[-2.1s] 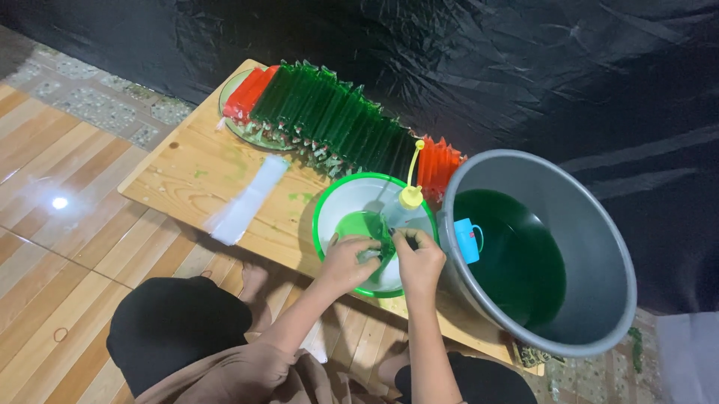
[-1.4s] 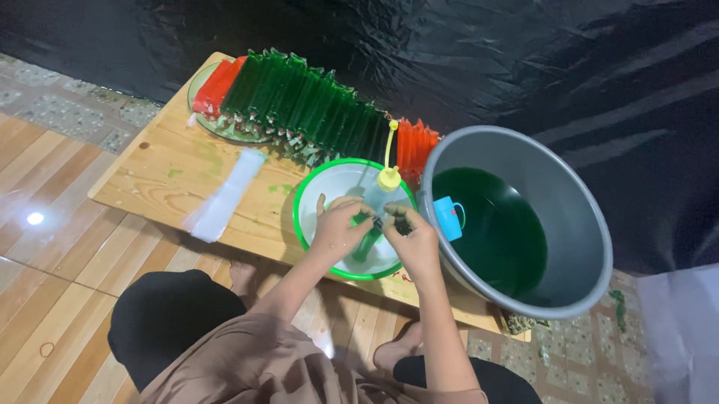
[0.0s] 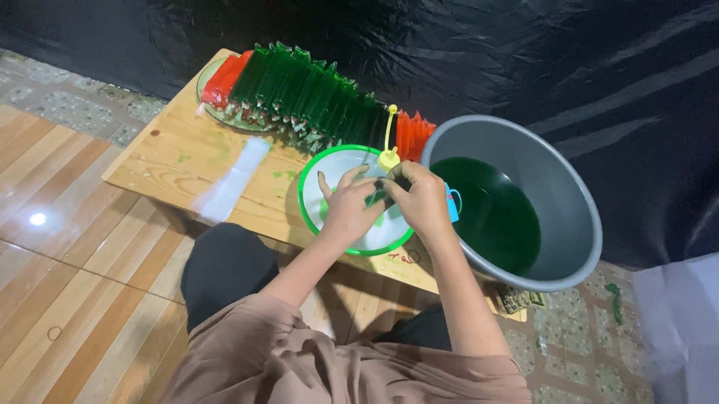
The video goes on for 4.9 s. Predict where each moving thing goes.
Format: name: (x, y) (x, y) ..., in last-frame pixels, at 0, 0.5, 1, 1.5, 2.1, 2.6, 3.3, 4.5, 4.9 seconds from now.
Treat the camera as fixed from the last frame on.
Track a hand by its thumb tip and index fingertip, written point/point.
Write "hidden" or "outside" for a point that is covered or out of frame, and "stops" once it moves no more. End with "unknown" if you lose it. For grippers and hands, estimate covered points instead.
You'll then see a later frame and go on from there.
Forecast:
plastic tube of green liquid: (379, 205) (382, 203) (384, 189) (386, 205) (384, 204) (381, 193) (383, 202) (369, 187) (366, 191)
left hand: (383, 198)/(388, 189) (386, 184)/(392, 183) (388, 158)/(391, 160) (393, 154)/(392, 157) (382, 153)/(382, 161) (379, 155)/(379, 157) (375, 158)/(376, 163) (377, 161)/(380, 157) (372, 166)/(377, 162)
right hand: (385, 185)/(389, 181) (418, 183)/(419, 166) (378, 200)/(389, 192) (387, 200)/(380, 199) (385, 203)/(382, 195) (373, 213)/(383, 200) (393, 205)/(381, 203) (416, 229)/(411, 227) (428, 253)/(431, 257)

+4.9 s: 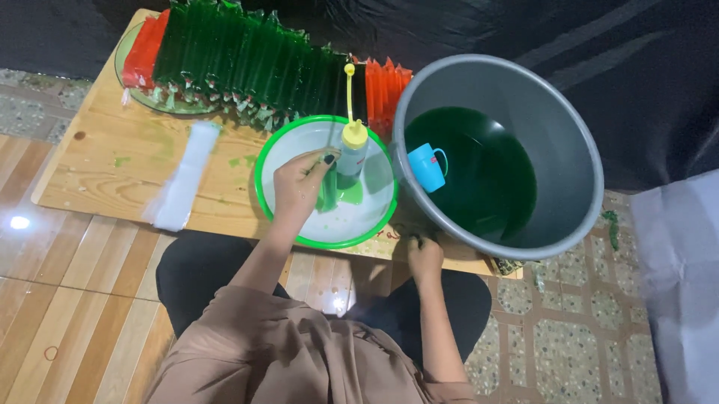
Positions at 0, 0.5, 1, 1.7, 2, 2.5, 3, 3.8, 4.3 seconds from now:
plastic tube of green liquid: (328, 187) (319, 193) (323, 196) hidden hidden hidden hidden (351, 196) (350, 197)
small rubber band: hidden hidden hidden (369, 212) (360, 199) stops
left hand: (330, 156)/(336, 150) (321, 162)/(325, 156) (324, 167)/(328, 161) (354, 198)/(364, 192) (348, 197)/(358, 190) (348, 194)/(353, 189) (349, 194)/(354, 185) (341, 191)/(347, 183) (342, 193)/(347, 186)
right hand: (413, 232)/(418, 234) (413, 239)/(413, 249) (382, 237)/(389, 226) (375, 219)/(373, 215) (362, 208)/(361, 205) (365, 202)/(363, 197) (361, 194)/(361, 191) (368, 196)/(369, 187) (377, 191)/(373, 192)

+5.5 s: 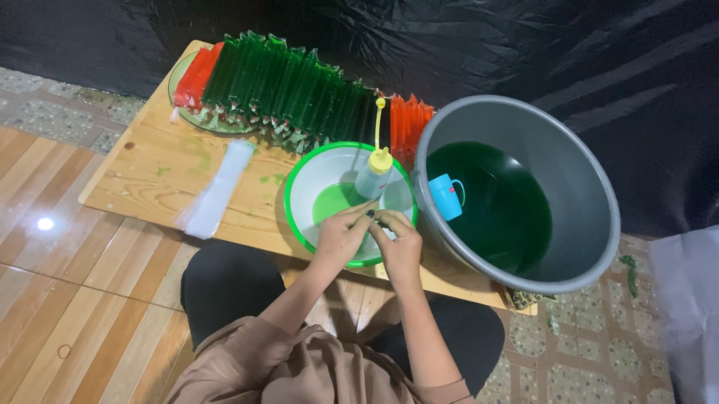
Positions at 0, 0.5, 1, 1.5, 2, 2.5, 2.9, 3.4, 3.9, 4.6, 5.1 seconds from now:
plastic tube of green liquid: (370, 224) (364, 235) (361, 237) (362, 236) (360, 234) (357, 236) (358, 237) (351, 230) (352, 231) (358, 236) (352, 235)
left hand: (371, 213)/(381, 206) (369, 212)/(379, 210) (376, 217)/(379, 213) (343, 217)/(342, 220) (357, 215)/(359, 220) (367, 228)/(373, 204) (362, 228)/(371, 215) (354, 211)/(351, 204) (355, 210)/(354, 205) (363, 220)/(365, 210) (362, 218)/(366, 211)
right hand: (368, 224)/(371, 219) (376, 222)/(380, 224) (369, 228)/(374, 225) (376, 228)/(378, 228) (378, 224)/(378, 224) (372, 223)/(373, 224) (378, 220)/(372, 222) (385, 251)/(386, 259) (385, 258)/(387, 270) (360, 234)/(368, 219) (363, 229)/(370, 217)

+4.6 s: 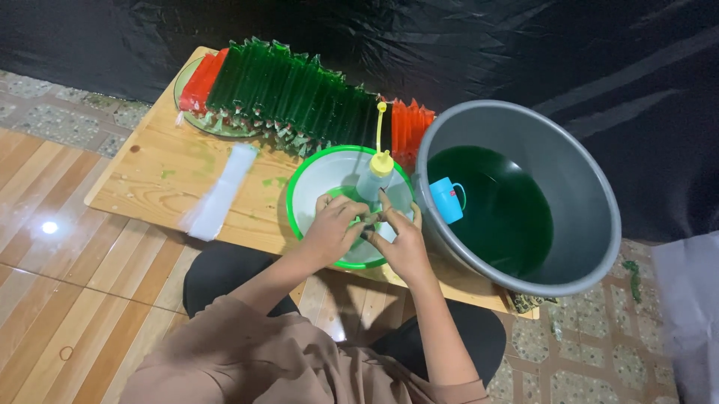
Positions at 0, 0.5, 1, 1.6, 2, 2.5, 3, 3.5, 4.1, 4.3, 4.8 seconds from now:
left hand: (363, 221)/(365, 212) (362, 220)/(367, 212) (363, 213)/(368, 215) (345, 243)/(352, 256) (353, 246)/(362, 248) (367, 235)/(367, 208) (365, 227)/(369, 221) (357, 213)/(360, 207) (353, 218)/(356, 215) (353, 222)/(356, 218) (360, 220)/(356, 220)
right hand: (360, 235)/(369, 220) (363, 231)/(370, 219) (365, 226)/(369, 210) (368, 218)/(373, 212) (374, 220)/(377, 212) (375, 226)/(375, 219) (381, 226)/(372, 225) (391, 243)/(382, 247) (386, 227)/(389, 202) (366, 234)/(376, 201) (353, 236)/(361, 218)

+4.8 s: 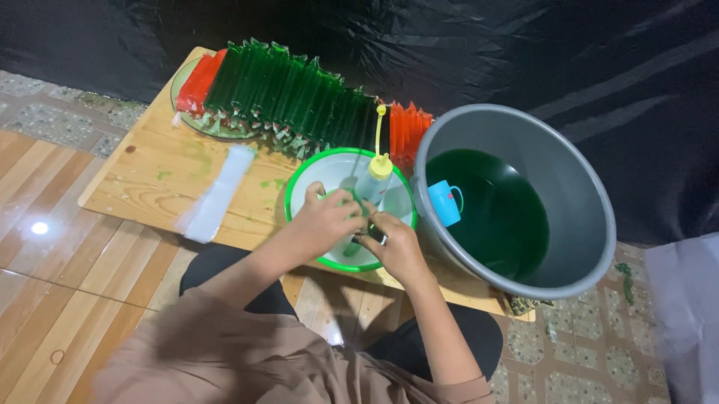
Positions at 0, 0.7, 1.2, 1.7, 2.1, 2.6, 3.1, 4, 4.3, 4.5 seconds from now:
plastic tube of green liquid: (354, 244) (359, 241) (354, 237) (357, 238) (350, 235) (351, 234) (351, 241) (353, 234) (350, 236) (357, 228)
left hand: (360, 223)/(356, 224) (344, 245)/(356, 253) (363, 229)/(360, 200) (365, 239)/(367, 224) (357, 221)/(358, 217) (349, 216)/(350, 214) (357, 220)/(364, 222) (345, 241)/(358, 244) (356, 222)/(362, 210) (360, 235)/(361, 202)
right hand: (353, 240)/(361, 221) (374, 230)/(374, 224) (374, 231)/(380, 223) (374, 229)/(366, 229) (378, 247)/(375, 254) (381, 240)/(374, 222) (350, 236)/(357, 212) (366, 220)/(367, 215) (369, 220)/(366, 219) (370, 224)/(370, 219)

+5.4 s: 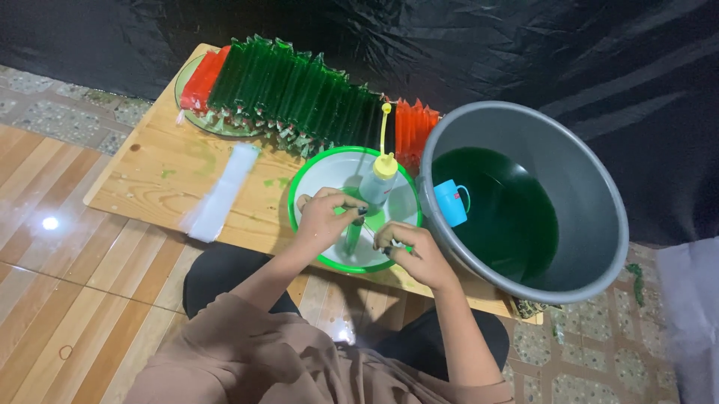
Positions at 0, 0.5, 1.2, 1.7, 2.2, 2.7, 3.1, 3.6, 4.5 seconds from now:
left hand: (365, 212)/(365, 204) (368, 212)/(367, 209) (366, 225)/(371, 225) (364, 225)/(356, 224) (354, 233)/(357, 245) (368, 210)/(371, 199) (366, 239)/(370, 216) (366, 224)/(368, 220) (368, 218)/(368, 223)
right hand: (385, 244)/(378, 247) (376, 240)/(371, 236) (356, 244)/(368, 230) (363, 237)/(363, 224) (378, 223)/(377, 214) (377, 224)/(379, 221) (377, 231)/(361, 226) (386, 236)/(382, 238) (377, 260)/(370, 254)

